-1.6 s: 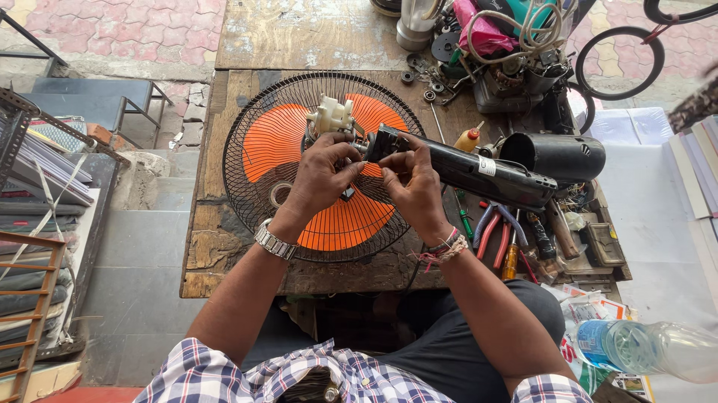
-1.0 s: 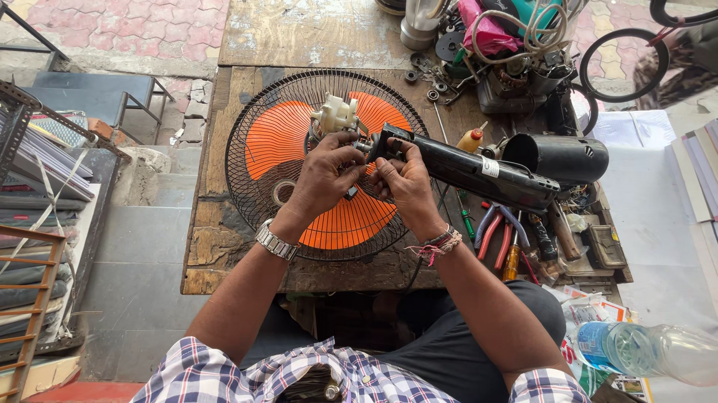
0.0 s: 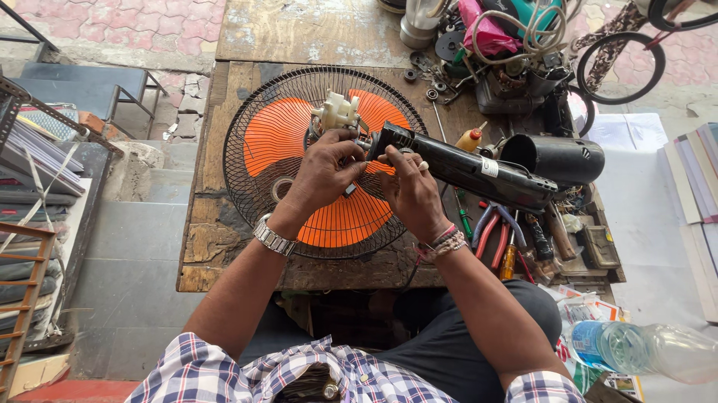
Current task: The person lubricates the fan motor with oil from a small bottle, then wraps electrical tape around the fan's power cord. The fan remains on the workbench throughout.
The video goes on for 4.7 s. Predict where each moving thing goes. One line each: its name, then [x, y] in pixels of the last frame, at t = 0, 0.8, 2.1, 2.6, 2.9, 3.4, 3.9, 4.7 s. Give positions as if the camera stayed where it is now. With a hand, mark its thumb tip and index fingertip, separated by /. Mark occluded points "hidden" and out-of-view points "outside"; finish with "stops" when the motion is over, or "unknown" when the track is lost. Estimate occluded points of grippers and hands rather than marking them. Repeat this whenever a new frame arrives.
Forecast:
left hand: [366, 165]/[362, 161] [367, 167]/[364, 162] [367, 167]/[366, 160] [365, 167]/[365, 162] [367, 165]/[366, 161] [367, 165]/[362, 148] [366, 161]/[368, 154] [341, 149]/[344, 142]
right hand: [378, 175]/[390, 148] [383, 169]/[398, 138] [377, 174]/[379, 151] [379, 162]/[382, 140] [375, 176]/[389, 135] [379, 163]/[395, 136] [378, 166]/[394, 124] [365, 174]/[395, 122]

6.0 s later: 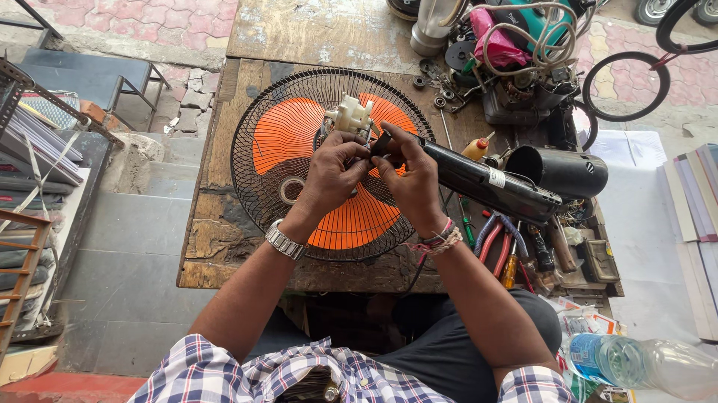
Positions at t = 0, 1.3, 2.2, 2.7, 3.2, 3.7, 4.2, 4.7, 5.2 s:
right hand: [375, 161]/[385, 124] [375, 165]/[377, 153] [376, 161]/[378, 146] [375, 164]/[382, 166] [384, 169]/[389, 161] [384, 152]/[388, 145] [390, 160]/[387, 153] [384, 154]/[391, 149] [392, 171]/[397, 162]

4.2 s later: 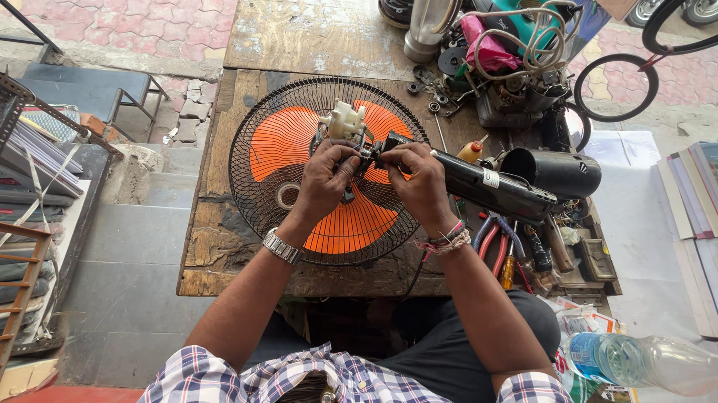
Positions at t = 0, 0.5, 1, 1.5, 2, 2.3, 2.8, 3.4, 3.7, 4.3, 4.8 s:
strip of black electrical tape: [371, 158] [374, 156] [374, 167] [371, 168] [372, 170] [372, 172] [377, 158] stops
left hand: [357, 161]/[360, 159] [360, 164]/[364, 161] [360, 162]/[362, 160] [359, 161]/[362, 159] [359, 159]/[362, 157] [361, 161]/[363, 158] [369, 172]/[370, 163] [367, 166]/[367, 164] stops
right hand: [385, 166]/[382, 159] [379, 160]/[386, 155] [387, 176]/[393, 167] [382, 173]/[389, 167] [376, 190]/[378, 180] [371, 193]/[370, 195] [393, 157]/[377, 153] [379, 173]/[384, 168] [375, 172]/[374, 161] [376, 167]/[383, 133] [386, 171]/[382, 160]

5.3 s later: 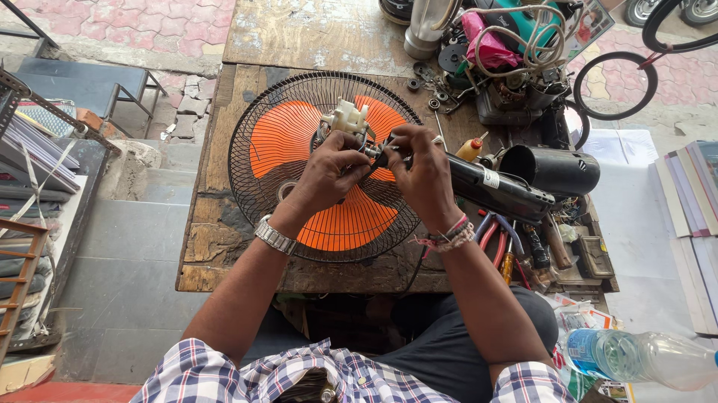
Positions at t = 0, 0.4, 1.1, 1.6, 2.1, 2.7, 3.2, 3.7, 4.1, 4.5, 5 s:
right hand: [386, 150]/[397, 132] [393, 149]/[404, 142] [373, 170]/[381, 170] [377, 172]/[382, 158] [374, 166]/[375, 166] [378, 170]/[380, 152] [401, 147]/[403, 142] [376, 170]/[382, 162] [388, 164]/[397, 152] [376, 176]/[382, 171] [382, 165]/[385, 154]

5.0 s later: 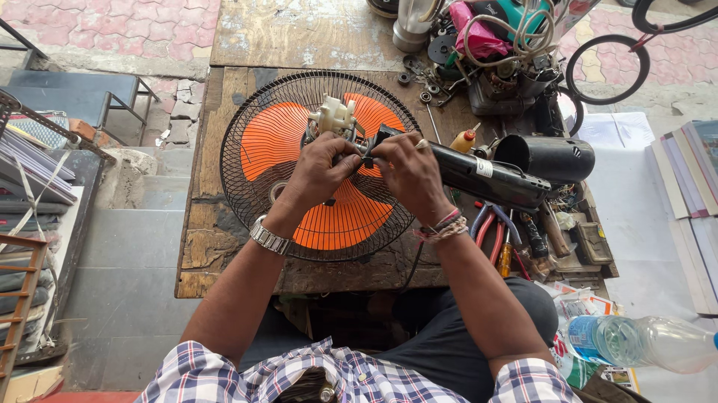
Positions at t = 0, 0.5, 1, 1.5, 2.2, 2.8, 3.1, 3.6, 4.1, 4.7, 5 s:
right hand: [374, 161]/[377, 150] [377, 162]/[378, 150] [380, 154]/[381, 147] [371, 157]/[373, 154] [370, 170]/[376, 166] [383, 162]/[380, 149] [370, 163]/[369, 152] [373, 161]/[374, 154] [374, 161]/[372, 151] [368, 162]/[372, 168] [378, 165]/[374, 146]

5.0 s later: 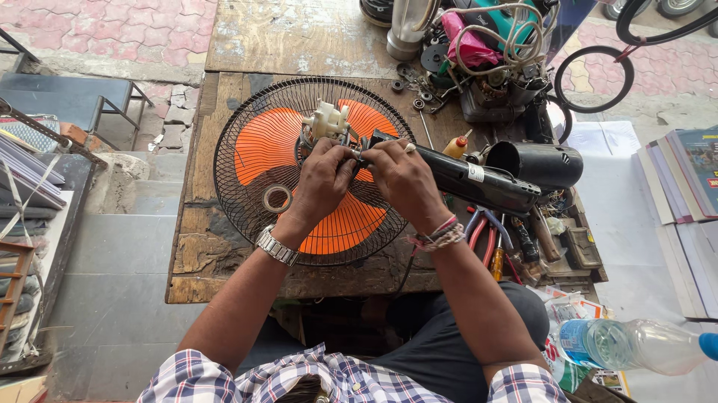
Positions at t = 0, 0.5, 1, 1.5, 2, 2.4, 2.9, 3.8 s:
roll of black electrical tape: [277, 198] [277, 198] [277, 198] [277, 198] [275, 199] [273, 200] [275, 197] [361, 212]
left hand: [354, 161]/[353, 157] [356, 165]/[356, 159] [356, 164]/[355, 159] [356, 167]/[355, 160] [318, 171]/[309, 154] [282, 210]/[265, 187] [293, 209]/[283, 200] [369, 238]/[363, 227]
right hand: [372, 170]/[367, 152] [365, 168]/[364, 160] [376, 160]/[376, 151] [365, 169]/[368, 162] [380, 158]/[385, 151] [402, 194]/[418, 198] [380, 197]/[383, 189] [376, 200]/[373, 199]

